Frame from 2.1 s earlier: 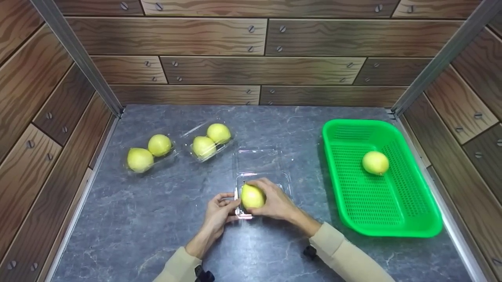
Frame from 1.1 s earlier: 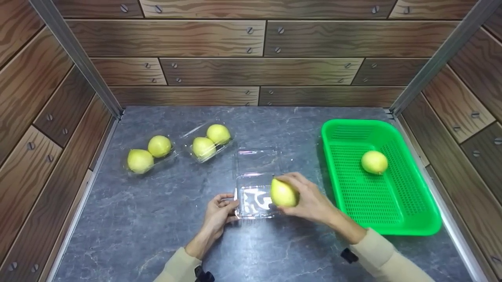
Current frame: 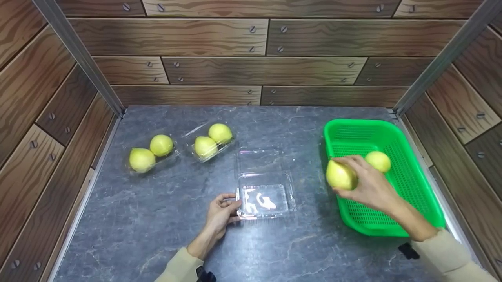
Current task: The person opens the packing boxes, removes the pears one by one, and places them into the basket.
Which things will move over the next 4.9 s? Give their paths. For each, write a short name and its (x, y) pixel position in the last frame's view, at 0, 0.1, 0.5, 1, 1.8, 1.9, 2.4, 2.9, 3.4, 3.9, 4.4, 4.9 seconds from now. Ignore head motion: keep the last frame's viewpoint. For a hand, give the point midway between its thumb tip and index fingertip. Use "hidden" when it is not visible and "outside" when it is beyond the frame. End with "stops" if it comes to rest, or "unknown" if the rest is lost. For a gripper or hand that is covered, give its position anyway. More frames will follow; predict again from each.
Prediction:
yellow pear: (341, 175) (345, 173) (354, 168) (352, 163) (351, 161) (351, 161) (352, 163) (347, 165) stops
right hand: (338, 178) (342, 176) (352, 171) (350, 167) (349, 165) (348, 165) (348, 164) (348, 159) (336, 159) (316, 175) (291, 196) (276, 211)

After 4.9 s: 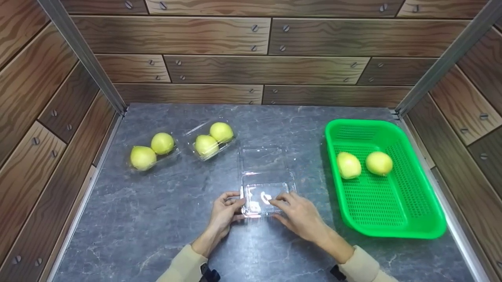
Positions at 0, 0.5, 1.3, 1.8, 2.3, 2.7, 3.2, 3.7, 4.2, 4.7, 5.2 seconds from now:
clear plastic clamshell box: (268, 184) (271, 183) (277, 176) (281, 170) (288, 162) (293, 156) (295, 149) (299, 144) stops
left hand: (252, 199) (254, 198) (262, 190) (267, 184) (274, 176) (279, 168) (282, 160) (287, 155) (287, 153) (279, 154) (261, 155)
right hand: (277, 210) (275, 216) (285, 207) (288, 200) (296, 190) (300, 183) (303, 175) (307, 169) (307, 168) (307, 166) (292, 164)

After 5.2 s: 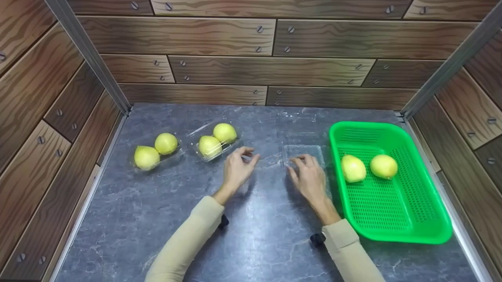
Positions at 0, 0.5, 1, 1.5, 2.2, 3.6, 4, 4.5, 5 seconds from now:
clear plastic box with two pears: (215, 140) (215, 140) (215, 140) (215, 140) (221, 146) (233, 162) (236, 165) (240, 171) (246, 178)
left hand: (265, 156) (244, 155) (228, 151) (228, 151) (233, 160) (241, 179) (243, 182) (246, 189) (249, 195)
right hand: (295, 166) (271, 165) (260, 161) (258, 161) (258, 162) (250, 173) (252, 177) (256, 183) (261, 191)

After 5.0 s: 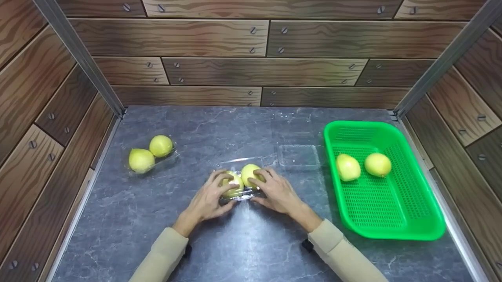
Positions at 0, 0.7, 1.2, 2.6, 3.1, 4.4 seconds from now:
clear plastic box with two pears: (242, 179) (247, 185) (247, 188) (248, 192) stops
left hand: (245, 196) (248, 202) (248, 203) (253, 204) (251, 203) (232, 188)
right hand: (257, 191) (263, 200) (265, 204) (266, 200) (266, 202) (272, 208)

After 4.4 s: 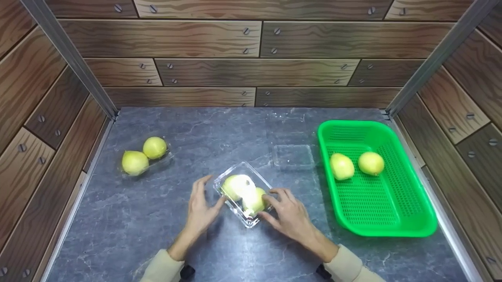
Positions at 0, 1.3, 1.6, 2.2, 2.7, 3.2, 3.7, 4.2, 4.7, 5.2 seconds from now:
left hand: (227, 189) (234, 204) (233, 203) (234, 203) (237, 204) stops

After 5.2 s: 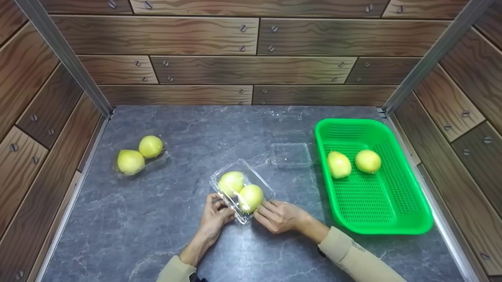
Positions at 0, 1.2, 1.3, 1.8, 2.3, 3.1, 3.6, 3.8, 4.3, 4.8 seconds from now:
left hand: (237, 205) (239, 209) (238, 210) (238, 208) (223, 196) (219, 183) (222, 183) (222, 187) (222, 196) (223, 204)

